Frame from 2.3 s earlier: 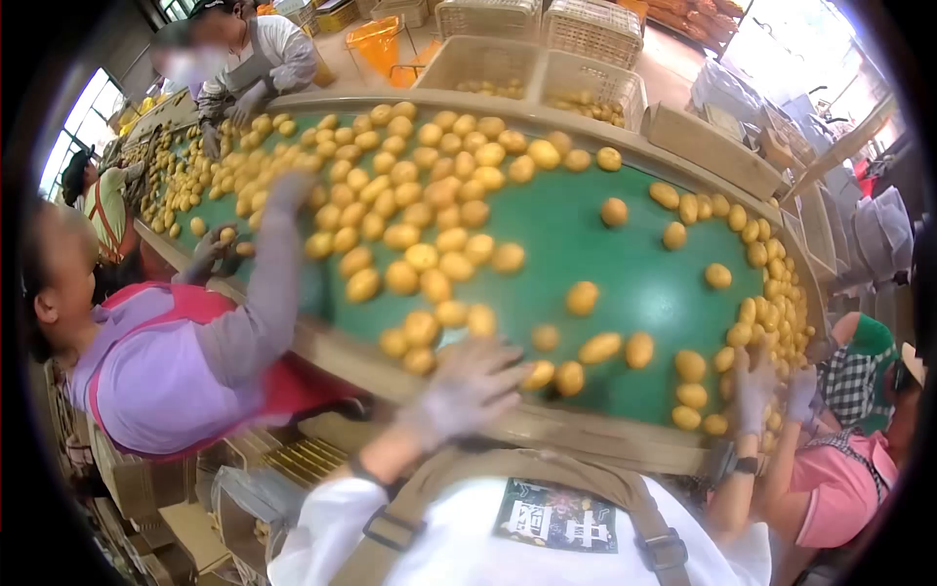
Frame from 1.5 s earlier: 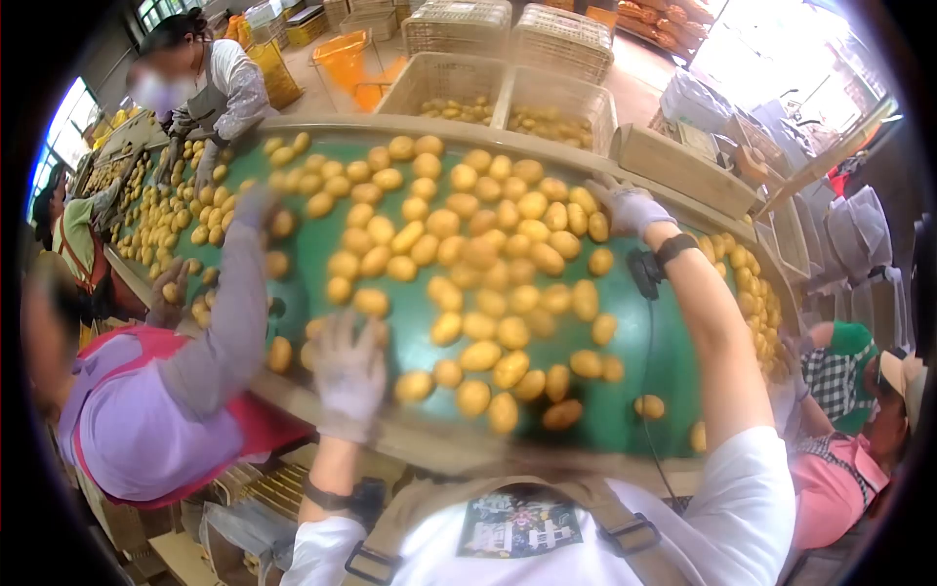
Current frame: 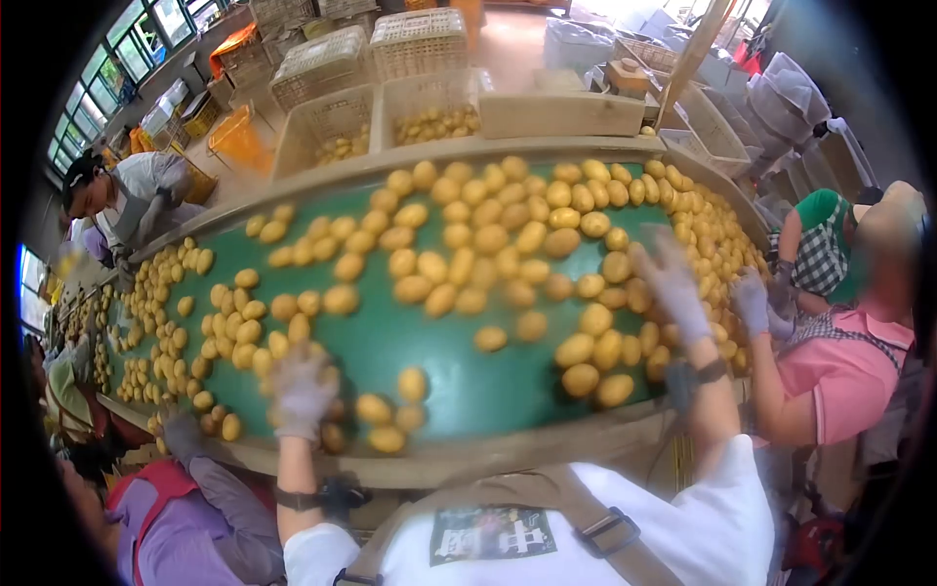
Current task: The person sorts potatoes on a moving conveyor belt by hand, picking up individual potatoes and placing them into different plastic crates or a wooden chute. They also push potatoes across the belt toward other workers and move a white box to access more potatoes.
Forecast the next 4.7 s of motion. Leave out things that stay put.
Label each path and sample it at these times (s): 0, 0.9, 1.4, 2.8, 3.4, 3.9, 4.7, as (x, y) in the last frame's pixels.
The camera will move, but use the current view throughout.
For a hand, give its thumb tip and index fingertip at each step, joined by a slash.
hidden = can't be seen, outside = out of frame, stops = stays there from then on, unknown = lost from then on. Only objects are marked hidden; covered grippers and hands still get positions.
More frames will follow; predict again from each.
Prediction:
left hand: (331, 378)/(326, 358) (342, 390)/(338, 369) (400, 410)/(407, 393) (364, 436)/(382, 417) (182, 378)/(173, 359) (260, 385)/(256, 353) (253, 400)/(247, 375)
right hand: (624, 266)/(628, 245) (550, 206)/(563, 178) (524, 301)/(521, 274) (488, 243)/(495, 229) (164, 355)/(163, 334) (487, 172)/(497, 149) (390, 255)/(415, 192)

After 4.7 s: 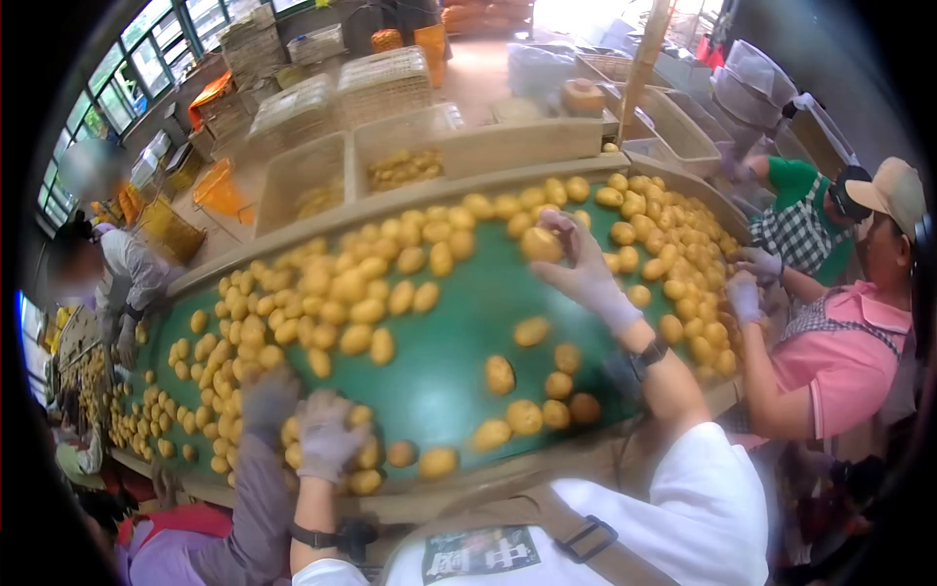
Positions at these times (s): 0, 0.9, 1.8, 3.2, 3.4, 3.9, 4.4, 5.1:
left hand: (368, 431)/(354, 408) (411, 466)/(402, 429) (274, 448)/(270, 435) (402, 469)/(387, 448) (310, 454)/(294, 436) (337, 485)/(324, 460) (300, 547)/(303, 525) (267, 535)/(253, 524)
right hand: (534, 267)/(545, 217) (593, 201)/(594, 188) (331, 412)/(314, 393) (485, 284)/(483, 257) (509, 206)/(502, 196) (483, 295)/(492, 273) (420, 351)/(415, 324) (523, 315)/(521, 284)

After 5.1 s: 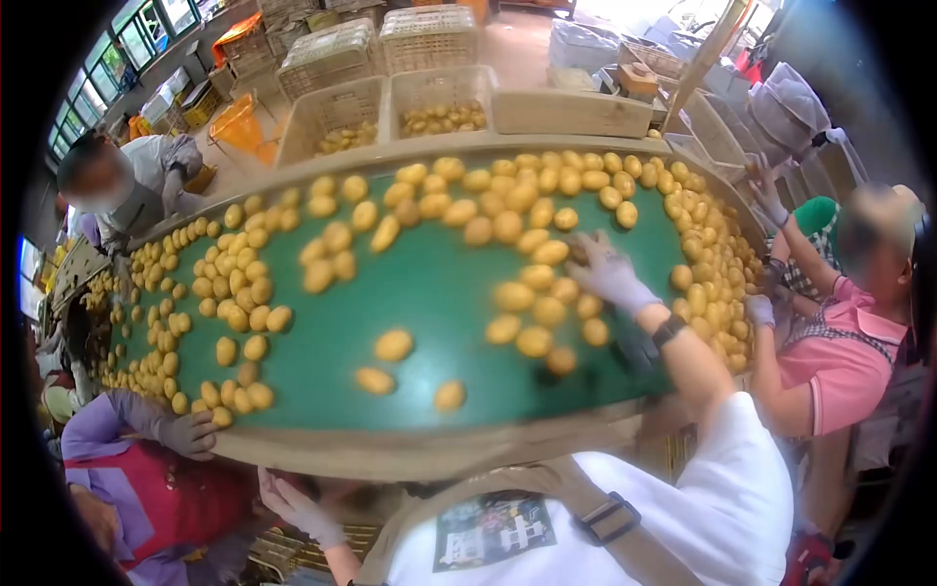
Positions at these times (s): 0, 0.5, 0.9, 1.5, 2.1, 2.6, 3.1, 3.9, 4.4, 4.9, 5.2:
brownish potato: hidden hidden hidden hidden (459, 191) (440, 250) hidden hidden hidden hidden hidden
left hand: (277, 479)/(262, 466) (407, 382)/(409, 343) (443, 387)/(442, 350) (337, 332)/(345, 312) (407, 406)/(410, 394) (228, 350)/(226, 327) (228, 471)/(222, 463) (269, 285)/(259, 238) (460, 417)/(491, 376) (433, 411)/(437, 407) (298, 376)/(303, 375)
right hand: (573, 269)/(572, 241) (794, 163)/(812, 153) (605, 222)/(615, 196) (533, 209)/(524, 198) (452, 221)/(463, 152) (432, 291)/(435, 230) (548, 265)/(550, 238) (557, 206)/(563, 185) (622, 171)/(630, 158) (488, 200)/(494, 185) (349, 235)/(345, 236)

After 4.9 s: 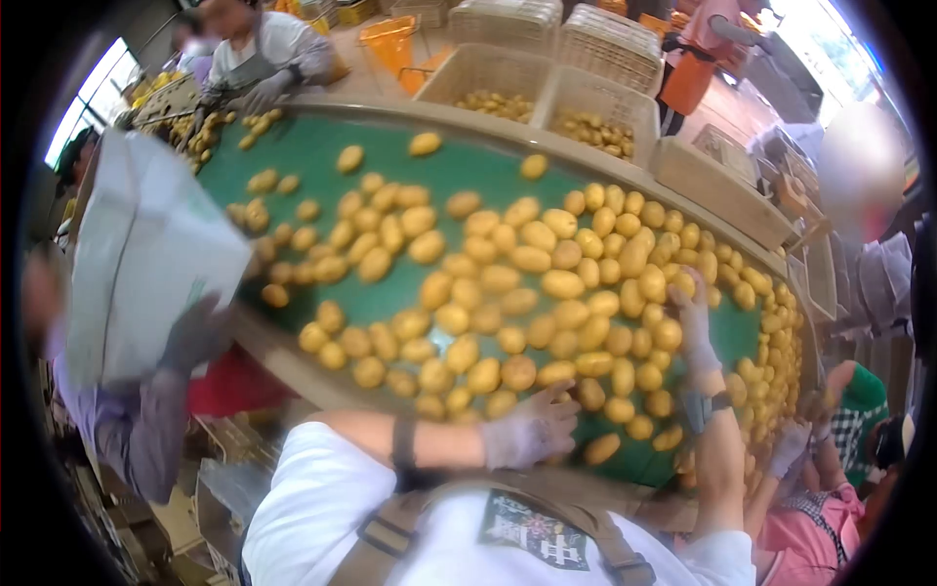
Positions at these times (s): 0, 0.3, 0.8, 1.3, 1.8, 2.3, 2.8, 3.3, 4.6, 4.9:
yellow potato: hidden (545, 269) (577, 308) hidden hidden hidden hidden hidden hidden hidden
left hand: (551, 448)/(556, 446) (431, 361)/(438, 362) (517, 443)/(533, 427) (434, 372)/(445, 346) (481, 411)/(493, 401) (361, 326)/(360, 296) (441, 408)/(447, 375) (506, 448)/(515, 428) (444, 390)/(443, 364) (411, 377)/(414, 346)
right hand: (671, 287)/(677, 272) (559, 264)/(543, 254) (607, 302)/(583, 278) (724, 308)/(731, 295) (533, 301)/(540, 278) (613, 284)/(608, 267) (629, 243)/(642, 230) (622, 316)/(634, 285) (680, 370)/(694, 342) (760, 405)/(766, 399)

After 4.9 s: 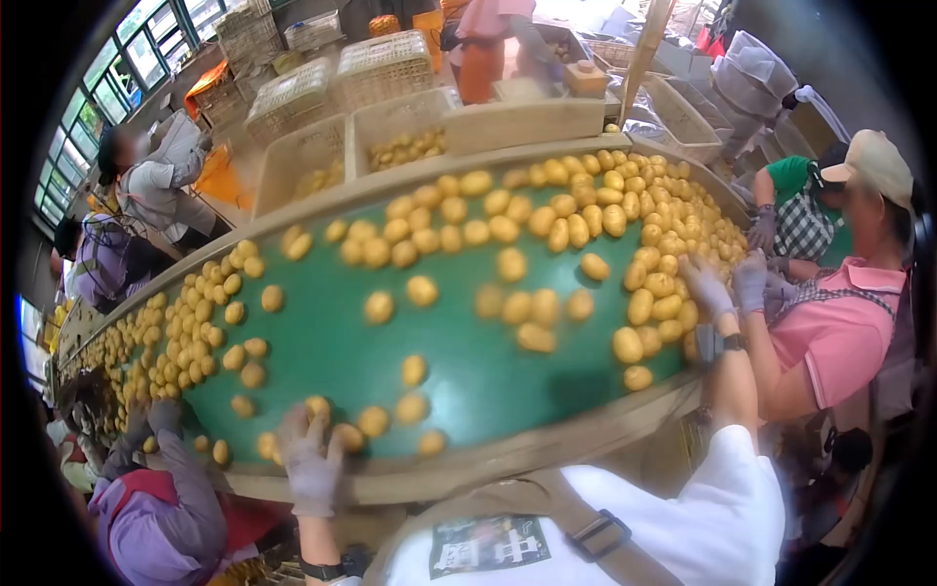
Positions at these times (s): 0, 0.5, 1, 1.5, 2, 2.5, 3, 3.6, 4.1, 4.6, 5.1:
left hand: (339, 437)/(325, 411) (501, 422)/(516, 391) (334, 388)/(321, 360) (392, 437)/(386, 411) (300, 450)/(296, 435) (406, 366)/(406, 333) (279, 397)/(269, 388) (329, 413)/(313, 389) (362, 404)/(348, 378) (421, 396)/(411, 366) (411, 399)/(404, 378)
right hand: (677, 258)/(682, 250) (447, 335)/(441, 292) (450, 262)/(451, 223) (597, 262)/(596, 242) (419, 221)/(412, 208) (449, 257)/(448, 238) (494, 239)/(496, 218) (541, 268)/(542, 234) (555, 222)/(563, 201) (476, 222)/(488, 192) (634, 202)/(637, 189)

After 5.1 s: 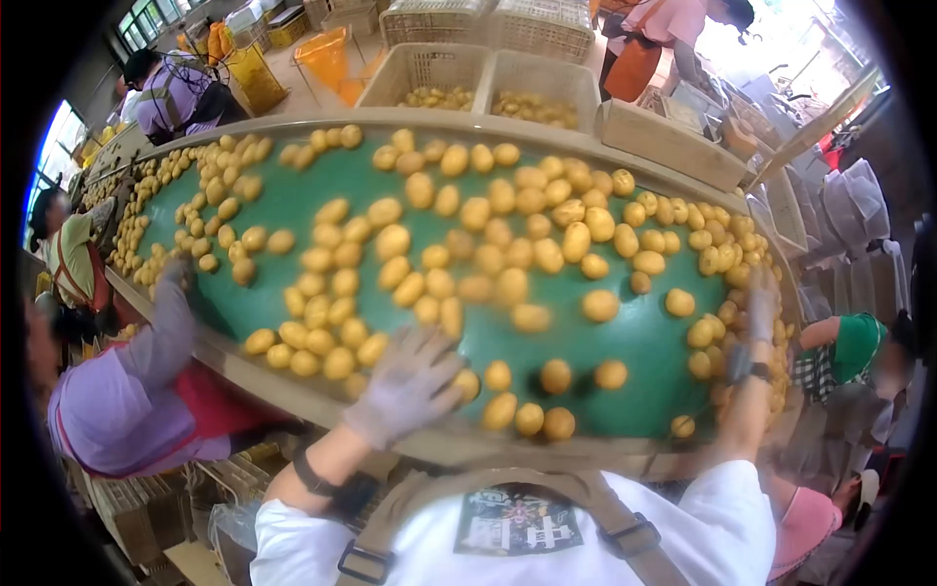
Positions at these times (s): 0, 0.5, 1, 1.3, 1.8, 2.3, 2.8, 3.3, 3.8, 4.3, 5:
yellow potato: hidden hidden hidden hidden hidden hidden (527, 215) outside hidden hidden hidden
yellow potato: hidden hidden hidden hidden hidden hidden hidden hidden (591, 261) (363, 25) hidden
left hand: (464, 391)/(467, 365) (557, 437)/(574, 409) (411, 388)/(415, 369) (205, 302)/(200, 267) (338, 358)/(338, 317) (488, 413)/(514, 383) (284, 352)/(280, 319) (466, 384)/(480, 358) (414, 378)/(417, 357) (333, 363)/(334, 343) (462, 447)/(485, 418)
right hand: (741, 285)/(747, 273) (729, 285)/(742, 272) (447, 275)/(464, 238) (300, 356)/(286, 312) (720, 242)/(722, 234) (537, 250)/(540, 225) (523, 221)/(520, 191) (456, 54)/outside (581, 262)/(589, 231) (504, 116)/(507, 72) (724, 270)/(735, 260)

